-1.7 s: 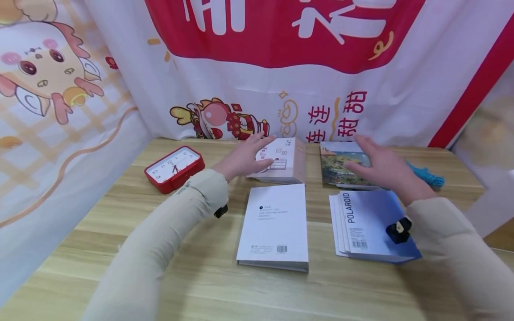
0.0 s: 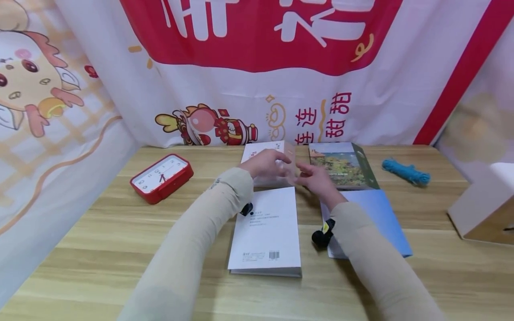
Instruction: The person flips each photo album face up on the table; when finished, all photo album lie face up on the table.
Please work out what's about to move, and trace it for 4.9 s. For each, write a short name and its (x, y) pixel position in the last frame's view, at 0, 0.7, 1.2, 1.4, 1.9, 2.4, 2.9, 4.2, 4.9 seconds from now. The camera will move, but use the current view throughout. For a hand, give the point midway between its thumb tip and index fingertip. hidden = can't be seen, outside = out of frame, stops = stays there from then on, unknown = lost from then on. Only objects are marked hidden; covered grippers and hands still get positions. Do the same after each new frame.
pink illustrated photo album: (269, 161) (269, 161) (269, 162) (269, 162) (269, 161) (270, 160) (273, 156) (272, 150) (269, 149)
left hand: (285, 168) (281, 177) (282, 178) (283, 180) (284, 178) (286, 177) (287, 163) (264, 151) (264, 156)
right hand: (292, 171) (288, 178) (287, 177) (287, 177) (288, 177) (287, 173) (289, 161) (274, 148) (273, 151)

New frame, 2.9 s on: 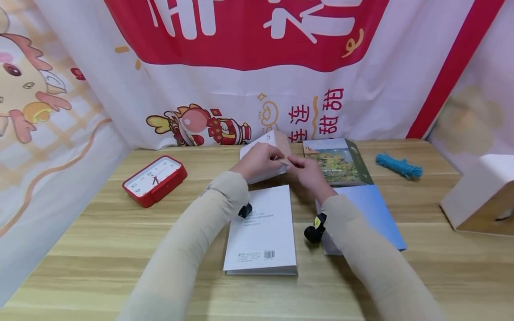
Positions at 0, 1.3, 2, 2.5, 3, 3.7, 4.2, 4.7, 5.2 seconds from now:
left hand: (280, 162) (256, 150) (257, 155) (269, 153) (265, 157) (261, 154) (257, 156) (250, 161) (244, 169)
right hand: (283, 160) (267, 147) (266, 150) (267, 159) (264, 160) (263, 163) (267, 165) (269, 164) (264, 171)

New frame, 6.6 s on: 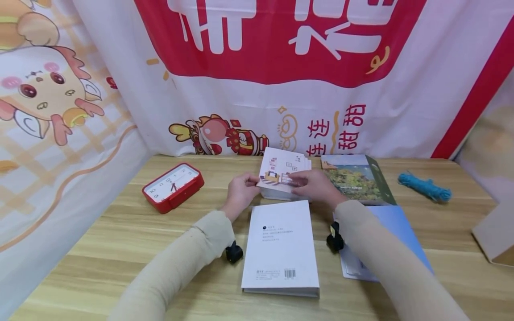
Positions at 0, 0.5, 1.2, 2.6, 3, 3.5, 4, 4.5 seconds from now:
green landscape photo album: (357, 179) (357, 179) (357, 179) (357, 179) (357, 180) (357, 179) (356, 174) (357, 168)
left hand: (257, 186) (266, 173) (337, 164) (365, 193) (366, 194) (364, 199) (362, 196) (365, 182)
right hand: (285, 183) (316, 164) (365, 160) (387, 195) (387, 196) (386, 197) (388, 189) (389, 177)

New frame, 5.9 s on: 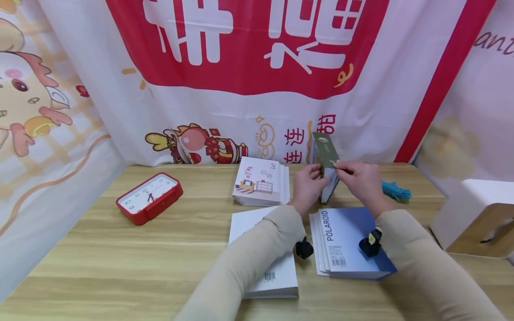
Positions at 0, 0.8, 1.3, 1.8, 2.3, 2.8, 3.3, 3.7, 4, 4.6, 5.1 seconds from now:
green landscape photo album: (324, 165) (326, 166) (325, 166) (319, 165) (315, 163) (310, 161) (323, 167) (336, 171) (334, 172) (336, 174) (335, 178)
left hand: (322, 173) (320, 166) (324, 167) (320, 168) (315, 169) (309, 166) (305, 168) (311, 172) (312, 176) (313, 182) (315, 191)
right hand: (331, 166) (330, 168) (326, 167) (312, 172) (307, 177) (314, 173) (323, 168) (337, 173) (347, 178) (348, 184) (350, 190)

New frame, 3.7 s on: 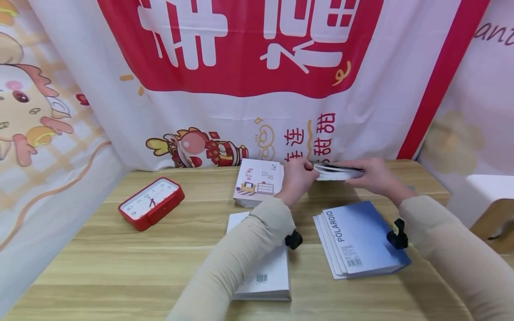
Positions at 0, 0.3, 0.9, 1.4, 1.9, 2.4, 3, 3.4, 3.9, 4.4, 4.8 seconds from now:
green landscape photo album: (336, 170) (334, 171) (336, 174) (336, 177) (334, 177) (334, 177) (334, 177) (335, 178) (334, 178) (330, 180) (330, 180)
left hand: (311, 173) (311, 176) (313, 182) (315, 191) (314, 192) (312, 195) (313, 195) (314, 190) (313, 189) (304, 183) (268, 218)
right hand: (338, 173) (347, 177) (349, 183) (351, 189) (349, 190) (349, 192) (350, 193) (350, 193) (351, 188) (350, 178) (322, 202)

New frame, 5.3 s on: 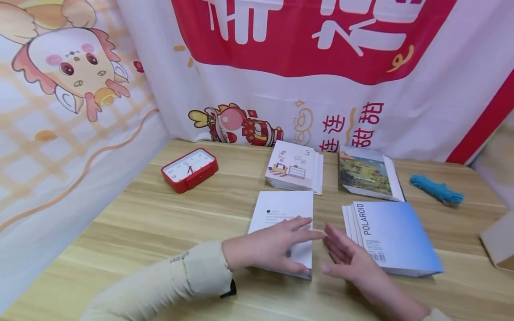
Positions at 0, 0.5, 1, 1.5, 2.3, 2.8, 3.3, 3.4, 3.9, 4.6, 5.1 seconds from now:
white photo album: (281, 231) (281, 231) (281, 229) (287, 226) (296, 219) (302, 215) (301, 209) (299, 208) stops
left hand: (312, 251) (311, 258) (312, 257) (317, 253) (308, 237) (300, 226) (287, 222) (285, 221) (285, 224) (302, 227) (307, 228)
right hand: (321, 239) (305, 256) (305, 253) (312, 247) (313, 234) (309, 224) (301, 218) (298, 218) (298, 218) (294, 220) (280, 234)

